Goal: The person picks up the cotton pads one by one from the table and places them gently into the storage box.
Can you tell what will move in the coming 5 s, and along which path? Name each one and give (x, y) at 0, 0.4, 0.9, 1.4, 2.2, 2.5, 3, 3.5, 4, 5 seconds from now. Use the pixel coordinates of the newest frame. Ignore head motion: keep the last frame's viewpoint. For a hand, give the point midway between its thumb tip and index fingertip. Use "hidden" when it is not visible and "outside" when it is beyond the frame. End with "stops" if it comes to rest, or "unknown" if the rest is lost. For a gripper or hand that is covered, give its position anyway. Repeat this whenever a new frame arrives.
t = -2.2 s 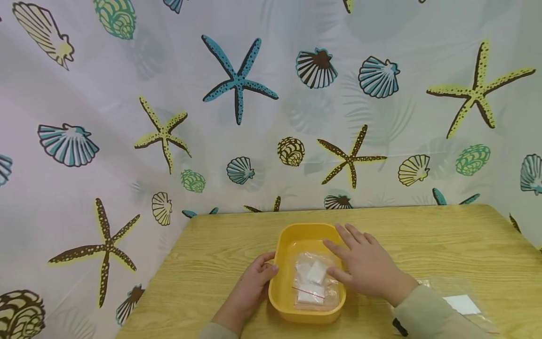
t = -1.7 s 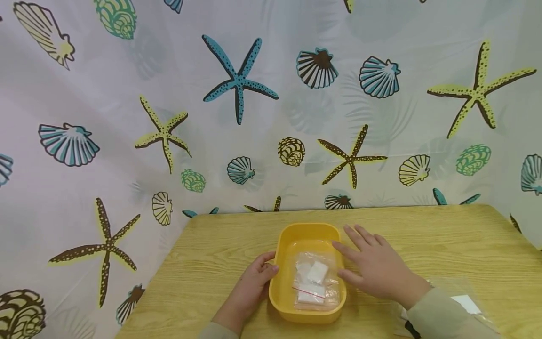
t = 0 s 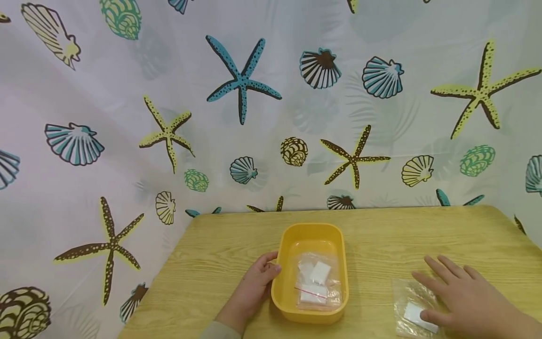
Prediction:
cotton pad in clear zip bag: (418, 315) (418, 315) (422, 304) (420, 302) (411, 294) (400, 284) (371, 269) (345, 260) (325, 259) (317, 283)
right hand: (386, 281) (394, 294) (393, 292) (393, 287) (391, 278) (380, 268) (355, 254) (332, 244) (314, 243) (313, 249)

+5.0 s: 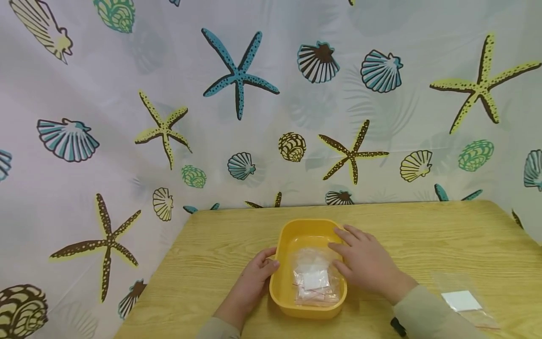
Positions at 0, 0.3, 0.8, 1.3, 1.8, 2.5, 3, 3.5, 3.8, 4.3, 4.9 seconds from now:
cotton pad in clear zip bag: (461, 300) (461, 300) (461, 300) (461, 300) (461, 300) (462, 297) (464, 295) (438, 285) (420, 276) (378, 262) (338, 254)
right hand: (311, 245) (324, 243) (372, 243) (416, 249) (420, 261) (425, 267) (420, 262) (399, 250) (382, 241) (350, 229) (315, 225)

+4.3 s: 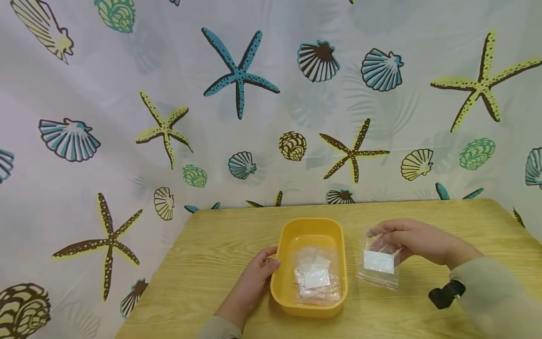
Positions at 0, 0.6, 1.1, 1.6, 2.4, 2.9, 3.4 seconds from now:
cotton pad in clear zip bag: (379, 261) (339, 252) (317, 260) (316, 265) stops
right hand: (351, 228) (316, 223) (295, 231) (293, 229) (311, 218) (330, 224) (350, 233)

